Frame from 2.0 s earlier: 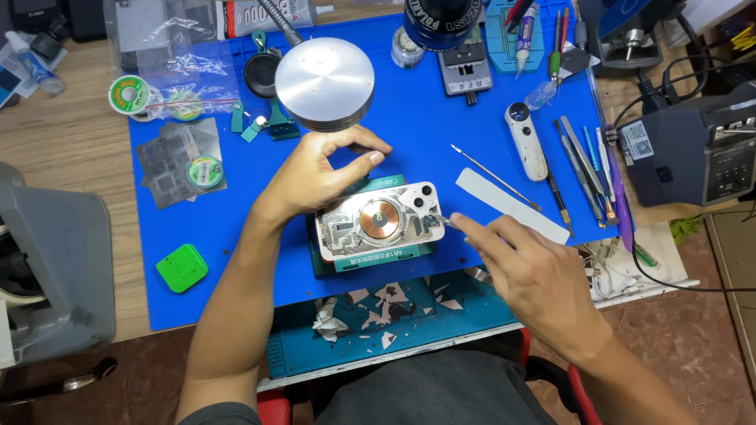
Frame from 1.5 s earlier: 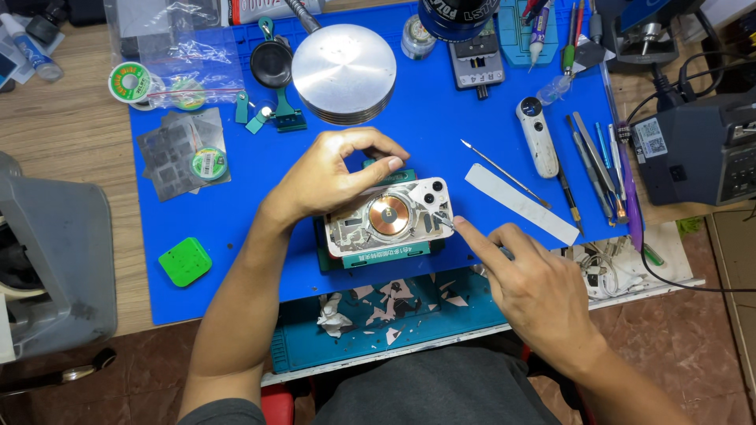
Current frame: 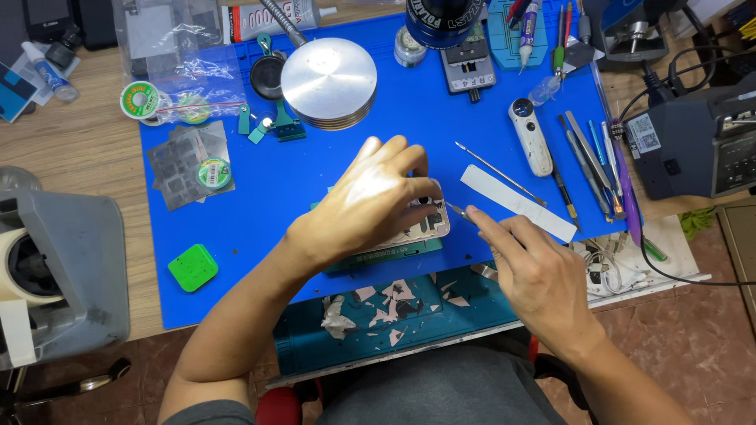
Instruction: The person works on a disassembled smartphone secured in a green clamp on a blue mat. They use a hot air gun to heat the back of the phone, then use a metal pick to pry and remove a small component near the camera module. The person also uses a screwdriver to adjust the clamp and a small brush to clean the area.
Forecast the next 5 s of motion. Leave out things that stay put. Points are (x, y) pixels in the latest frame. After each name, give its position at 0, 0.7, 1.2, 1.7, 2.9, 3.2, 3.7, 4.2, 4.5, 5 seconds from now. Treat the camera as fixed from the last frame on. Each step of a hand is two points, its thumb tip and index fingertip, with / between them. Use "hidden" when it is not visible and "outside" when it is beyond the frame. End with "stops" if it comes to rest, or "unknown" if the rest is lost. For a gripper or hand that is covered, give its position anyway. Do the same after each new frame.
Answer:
left hand: (438, 214)/(437, 196) (235, 168)/(243, 144) (361, 172)/(367, 171) (387, 181)/(390, 179) (393, 253)/(384, 233) (373, 189)/(379, 172) (388, 181)/(389, 179) (397, 181)/(401, 177) stops
right hand: (495, 238)/(472, 207) (499, 232)/(459, 210) (517, 233)/(458, 208) (508, 236)/(453, 208) (505, 233)/(450, 208) (504, 232)/(448, 211) (497, 237)/(450, 209) (507, 233)/(449, 211) (467, 226)/(445, 211) (463, 234)/(441, 212)

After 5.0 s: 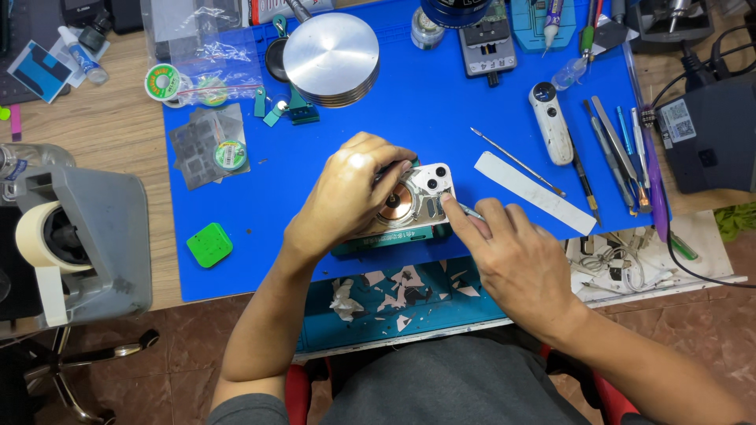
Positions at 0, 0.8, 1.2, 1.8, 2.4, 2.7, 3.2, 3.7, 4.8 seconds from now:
white smartphone in green clamp: (393, 203) (393, 203) (393, 203) (393, 203) (393, 203) (393, 203) (393, 203) (393, 198) (418, 194)
metal pick with dark handle: (472, 214) (494, 212) (490, 212) (508, 197) (510, 200) (509, 201) (492, 209) (483, 213) (485, 193)
left hand: (409, 166)/(413, 160) (412, 163)/(415, 156) (415, 163)/(416, 156) (436, 176)/(433, 165) (448, 170)/(433, 178) (318, 144)/(325, 141) (337, 160)/(333, 121) (364, 265)/(353, 156) (383, 191)/(376, 145)
right hand: (472, 219)/(450, 196) (508, 217)/(461, 192) (512, 216)/(458, 191) (508, 198)/(471, 178) (507, 204)/(474, 183) (509, 210)/(475, 184) (490, 229)/(458, 185) (471, 210)/(462, 190) (483, 208)/(461, 188)

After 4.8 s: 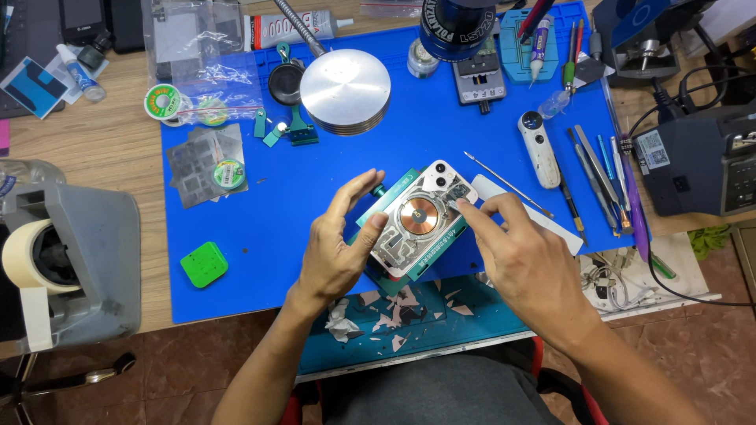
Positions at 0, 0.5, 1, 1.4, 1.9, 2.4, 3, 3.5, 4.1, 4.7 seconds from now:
metal pick with dark handle: (482, 217) (479, 223) (478, 225) (481, 226) (478, 221) (480, 221) (483, 220) (484, 219) (502, 215) (523, 212)
left hand: (386, 216)/(378, 171) (380, 211)/(378, 170) (381, 214)/(378, 174) (386, 203)/(390, 179) (409, 182)/(416, 177) (415, 183)/(419, 178) (415, 184)/(419, 180) (428, 192)/(426, 186) (430, 193)/(424, 187) (431, 323)/(432, 309)
right hand: (481, 232)/(460, 213) (489, 240)/(455, 213) (488, 244)/(455, 213) (487, 238)/(457, 210) (491, 236)/(457, 207) (492, 235)/(459, 209) (484, 234)/(455, 206) (482, 228)/(454, 204) (500, 229)/(470, 208) (520, 228)/(502, 199)

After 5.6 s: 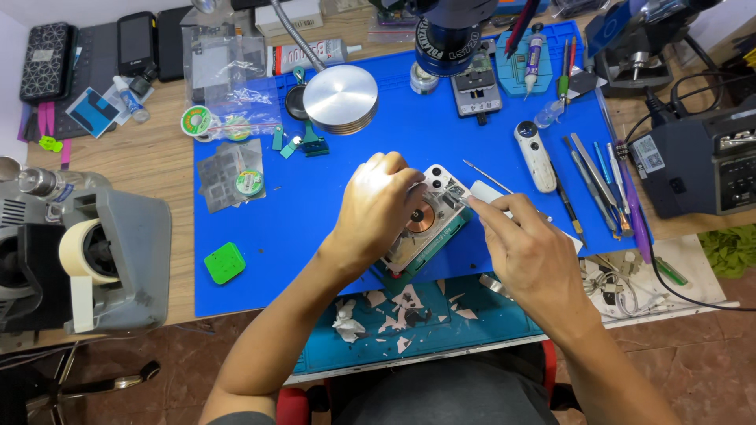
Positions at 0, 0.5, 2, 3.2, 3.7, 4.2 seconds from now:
metal pick with dark handle: (499, 213) (501, 214) (478, 208) (485, 216) (483, 213) (491, 210)
left hand: (424, 186)/(416, 184) (417, 181)/(406, 193) (399, 182)/(402, 177) (367, 181)/(364, 179) (424, 195)/(417, 188) (429, 196)/(419, 189)
right hand: (490, 226)/(473, 199) (495, 230)/(477, 201) (474, 221)/(447, 199) (480, 231)/(456, 210) (479, 229)/(458, 209) (485, 220)/(464, 204)

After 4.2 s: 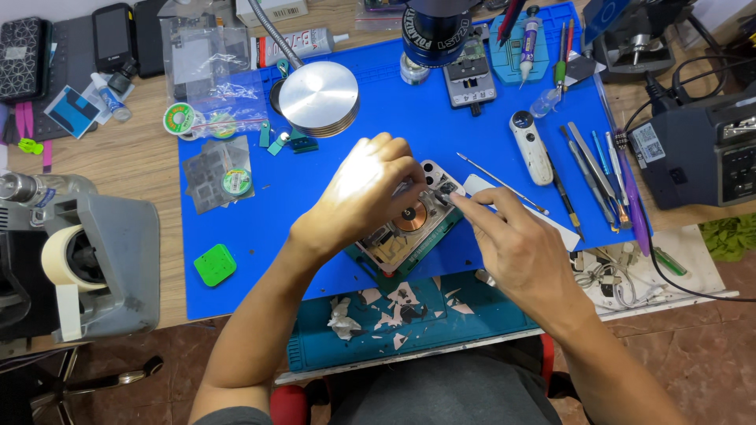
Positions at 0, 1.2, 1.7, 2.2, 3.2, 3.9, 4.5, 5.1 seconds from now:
white smartphone in green clamp: (409, 216) (407, 216) (411, 211) (435, 206) (432, 208) (432, 207) (431, 212) (428, 215)
metal pick with dark handle: (484, 207) (483, 261) (481, 238) (504, 219) (498, 218) (496, 217) (495, 219) (488, 221)
left hand: (420, 193)/(409, 186) (332, 239)/(339, 207) (327, 272)/(322, 247) (379, 332)/(369, 331) (349, 304)/(352, 297) (328, 288)/(329, 268) (358, 329)/(331, 325) (361, 302)/(343, 273)
right hand: (478, 217)/(456, 201) (454, 254)/(449, 236) (445, 233)/(443, 225) (469, 218)/(465, 211) stops

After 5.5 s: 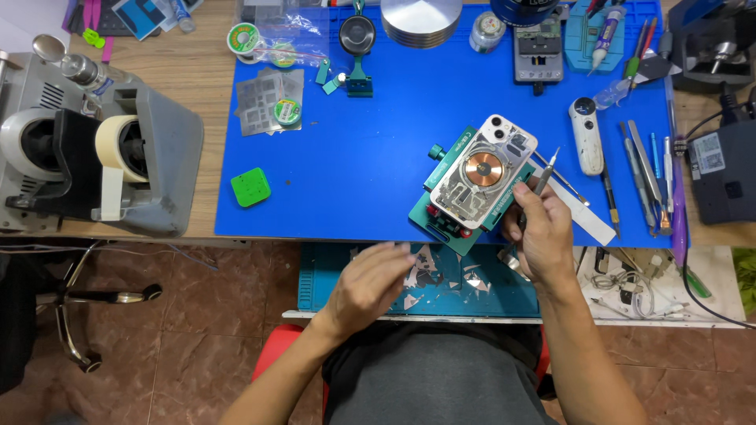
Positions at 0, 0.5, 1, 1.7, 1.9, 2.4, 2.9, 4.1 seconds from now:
white smartphone in green clamp: (483, 171) (465, 173) (451, 172) (449, 171) (449, 171) (449, 171) (449, 171) (465, 173)
metal pick with dark handle: (537, 191) (513, 184) (500, 181) (501, 286) (502, 304) (640, 178) (663, 106) (520, 136)
left hand: (407, 270)/(416, 255) (417, 287)/(418, 277) (434, 355)/(449, 346) (381, 289)/(372, 267) (360, 285)/(359, 269) (430, 412)/(462, 386) (361, 340)/(372, 307) (434, 208)/(431, 180)
right hand: (517, 184)/(511, 184) (501, 179)/(491, 174) (487, 185)/(474, 182) (500, 300)/(500, 295) (487, 320)/(496, 313) (624, 177)/(632, 169) (639, 105)/(649, 98) (496, 139)/(480, 134)

